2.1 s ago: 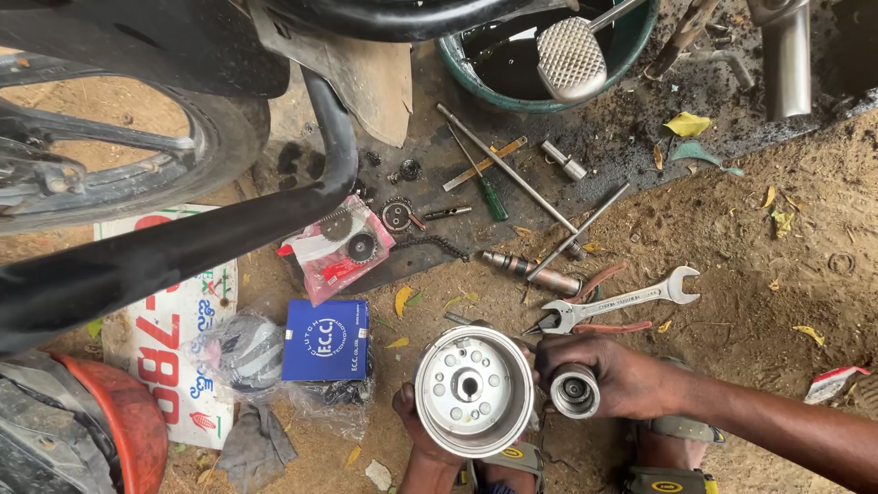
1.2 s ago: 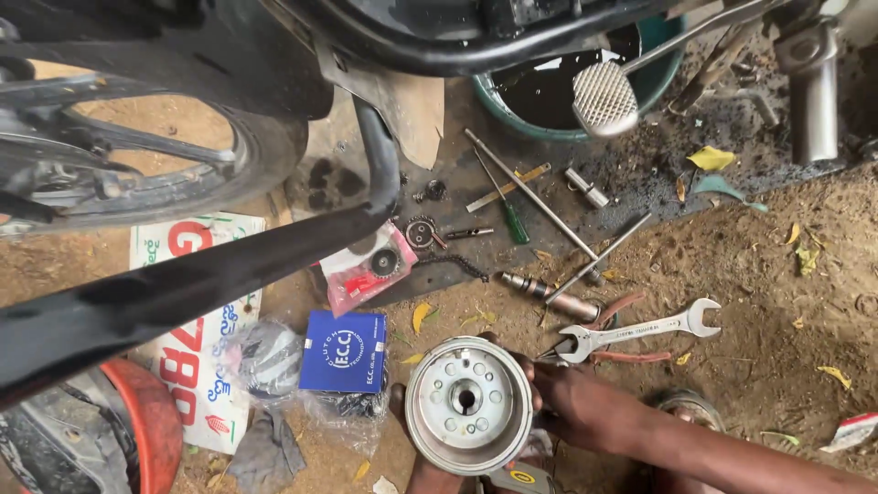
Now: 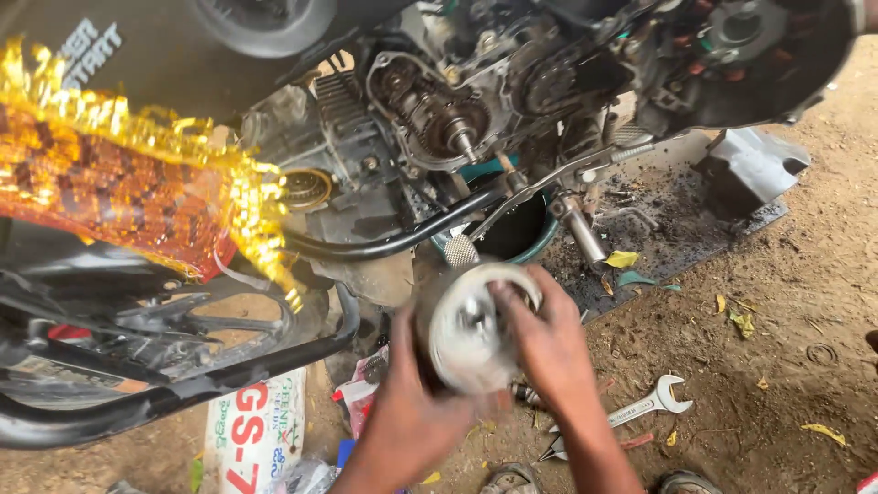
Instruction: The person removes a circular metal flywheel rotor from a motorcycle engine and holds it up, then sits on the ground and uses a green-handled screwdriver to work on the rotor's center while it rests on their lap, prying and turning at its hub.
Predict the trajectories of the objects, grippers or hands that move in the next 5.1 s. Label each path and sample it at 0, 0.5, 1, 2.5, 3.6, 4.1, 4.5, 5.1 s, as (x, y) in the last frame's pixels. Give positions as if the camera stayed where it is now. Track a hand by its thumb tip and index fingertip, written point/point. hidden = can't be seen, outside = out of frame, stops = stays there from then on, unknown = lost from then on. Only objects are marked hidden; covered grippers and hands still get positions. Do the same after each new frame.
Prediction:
round metal flywheel rotor: (476, 327) (474, 189) (474, 166) (479, 171) (468, 163) stops
left hand: (490, 385)/(442, 295) (452, 187)/(438, 147) (452, 148)/(443, 112) (450, 171)/(456, 128) (454, 178)/(426, 166) stops
right hand: (492, 302)/(489, 293) (484, 194)/(504, 169) (480, 166)/(502, 139) (484, 170)/(498, 127) (490, 163)/(491, 119) (485, 165)/(488, 125) (487, 167)/(492, 129) (484, 159)/(488, 119)

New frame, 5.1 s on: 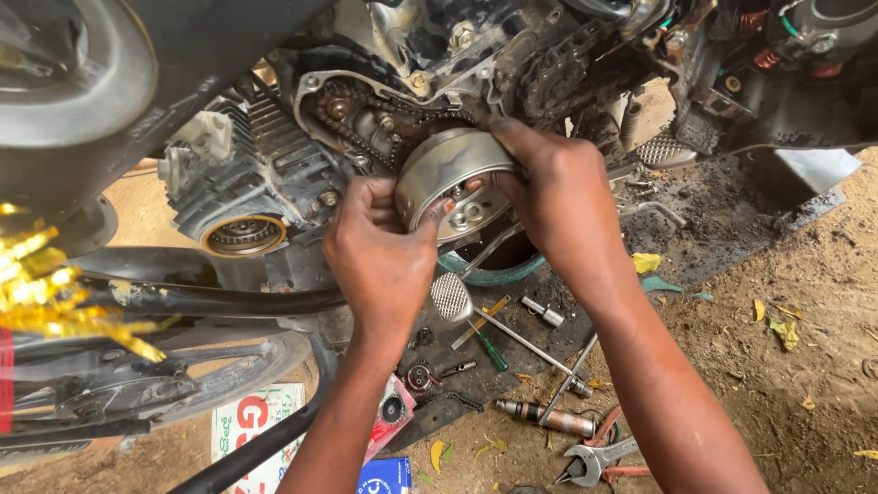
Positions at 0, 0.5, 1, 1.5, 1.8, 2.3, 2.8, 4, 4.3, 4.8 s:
round metal flywheel rotor: (456, 184) (452, 191) (457, 192) (428, 194) (450, 208) (451, 281) (456, 246) (471, 192) (471, 198) (462, 200)
left hand: (438, 207)/(402, 194) (453, 215)/(419, 211) (457, 213)/(416, 205) (442, 214)/(417, 200) (449, 233)/(423, 210) (425, 306)/(402, 251) (448, 274)/(398, 226) (454, 212)/(416, 178) (455, 220)/(413, 185) (454, 222)/(409, 183)
right hand: (482, 175)/(484, 121) (484, 173)/(468, 123) (492, 179)/(486, 129) (483, 174)/(455, 123) (509, 200)/(482, 144) (508, 281)/(490, 231) (491, 258)/(484, 185) (479, 165)/(486, 123) (479, 173)/(480, 138) (491, 176)/(473, 132)

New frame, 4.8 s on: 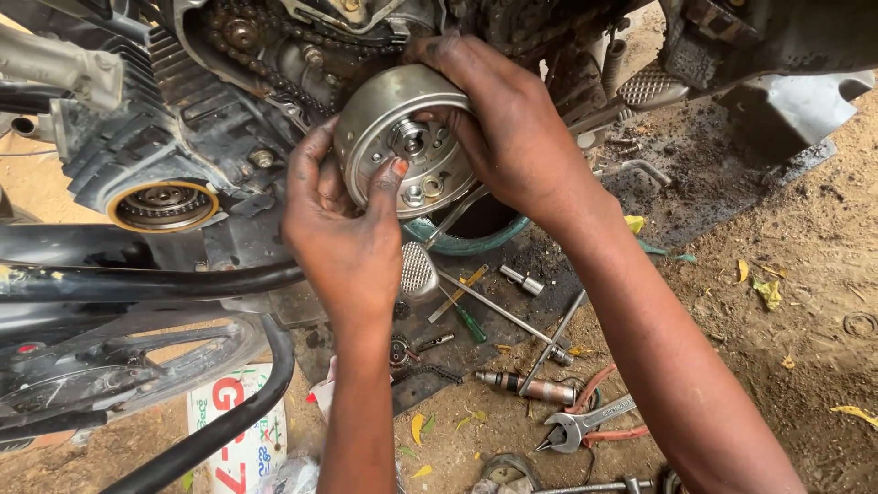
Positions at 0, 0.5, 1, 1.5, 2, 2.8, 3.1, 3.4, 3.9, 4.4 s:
round metal flywheel rotor: (407, 140) (398, 134) (391, 113) (392, 112) (389, 107) (400, 139) (407, 146) (409, 141) (399, 152) (414, 140)
left hand: (400, 168)/(342, 120) (385, 164)/(331, 125) (370, 150)/(349, 128) (372, 160)/(338, 122) (371, 163)/(339, 125) (365, 189)/(343, 154) (380, 196)/(354, 161) (368, 202)/(318, 144) (405, 186)/(395, 178) (369, 195)/(336, 157)
right hand: (443, 110)/(414, 49) (439, 97)/(418, 38) (443, 87)/(429, 28) (446, 88)/(424, 26) (438, 86)/(418, 5) (458, 123)/(441, 49) (468, 113)/(444, 58) (489, 118)/(468, 47) (453, 88)/outside (483, 111)/(455, 57)

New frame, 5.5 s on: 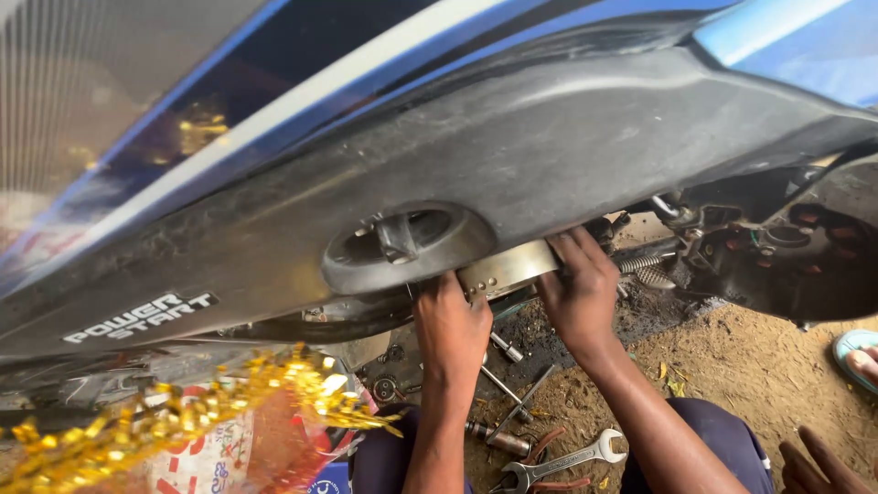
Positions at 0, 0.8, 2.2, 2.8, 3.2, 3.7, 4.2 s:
round metal flywheel rotor: (508, 269) (514, 278) (512, 285) (500, 253) (501, 252) (497, 252) (511, 248)
left hand: (473, 295)/(454, 270) (477, 294)/(466, 274) (480, 296)/(461, 265) (481, 277)/(449, 231) (481, 274)/(453, 231) (476, 276)/(452, 231) (490, 268)/(463, 225)
right hand: (539, 254)/(541, 228) (545, 252)/(542, 229) (551, 281)/(549, 260) (533, 261)/(539, 221) (529, 262)/(537, 221) (508, 269)/(518, 222) (530, 261)/(529, 219)

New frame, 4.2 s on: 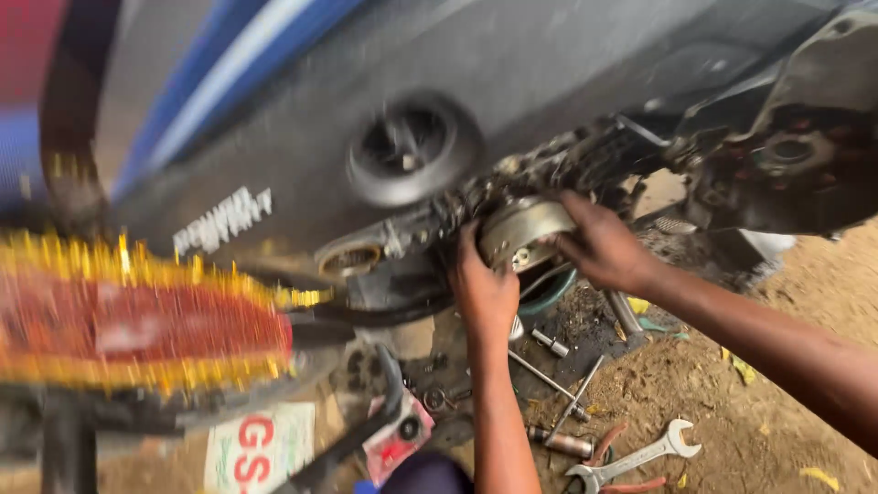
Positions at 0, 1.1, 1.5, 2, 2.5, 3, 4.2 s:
round metal flywheel rotor: (525, 235) (497, 232) (512, 246) (526, 257) (533, 309) (543, 392) (515, 443)
left hand: (508, 258)/(474, 221) (497, 249)/(466, 228) (501, 264)/(470, 241) (512, 279)/(486, 246) (525, 308)/(477, 282) (510, 388)/(499, 349) (460, 451)/(469, 403)
right hand: (547, 244)/(538, 203) (506, 213)/(503, 203) (533, 234)/(518, 208) (547, 257)/(537, 217) (561, 285)/(561, 282) (553, 379)/(570, 376) (560, 417)/(520, 382)

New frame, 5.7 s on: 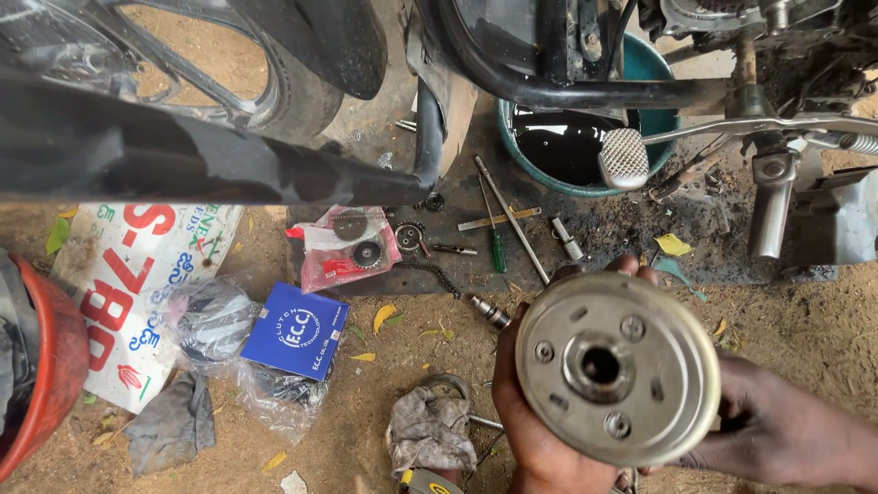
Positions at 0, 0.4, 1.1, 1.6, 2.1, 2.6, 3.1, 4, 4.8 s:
round metal flywheel rotor: (617, 368) (615, 423) (617, 387) (621, 359) (610, 430) (584, 490) outside outside outside
green-handled screwdriver: (495, 236) (495, 236) (495, 236) (495, 236) (495, 236) (495, 236) (495, 236) (495, 236) (485, 291)
left hand: (513, 316)/(591, 281) (526, 328)/(611, 301) (529, 313)/(597, 288) (538, 313)/(603, 300) (584, 365)/(609, 378) (581, 437)/(572, 459) (607, 460)/(607, 465) (629, 465)/(628, 443) (482, 304)/(480, 290)
right hand: (677, 473)/(648, 423) (679, 487)/(648, 444) (635, 465)/(629, 452) (643, 451)/(630, 433) (646, 432)/(621, 420) outside outside (619, 455)/(616, 464) (489, 321)/(498, 283)

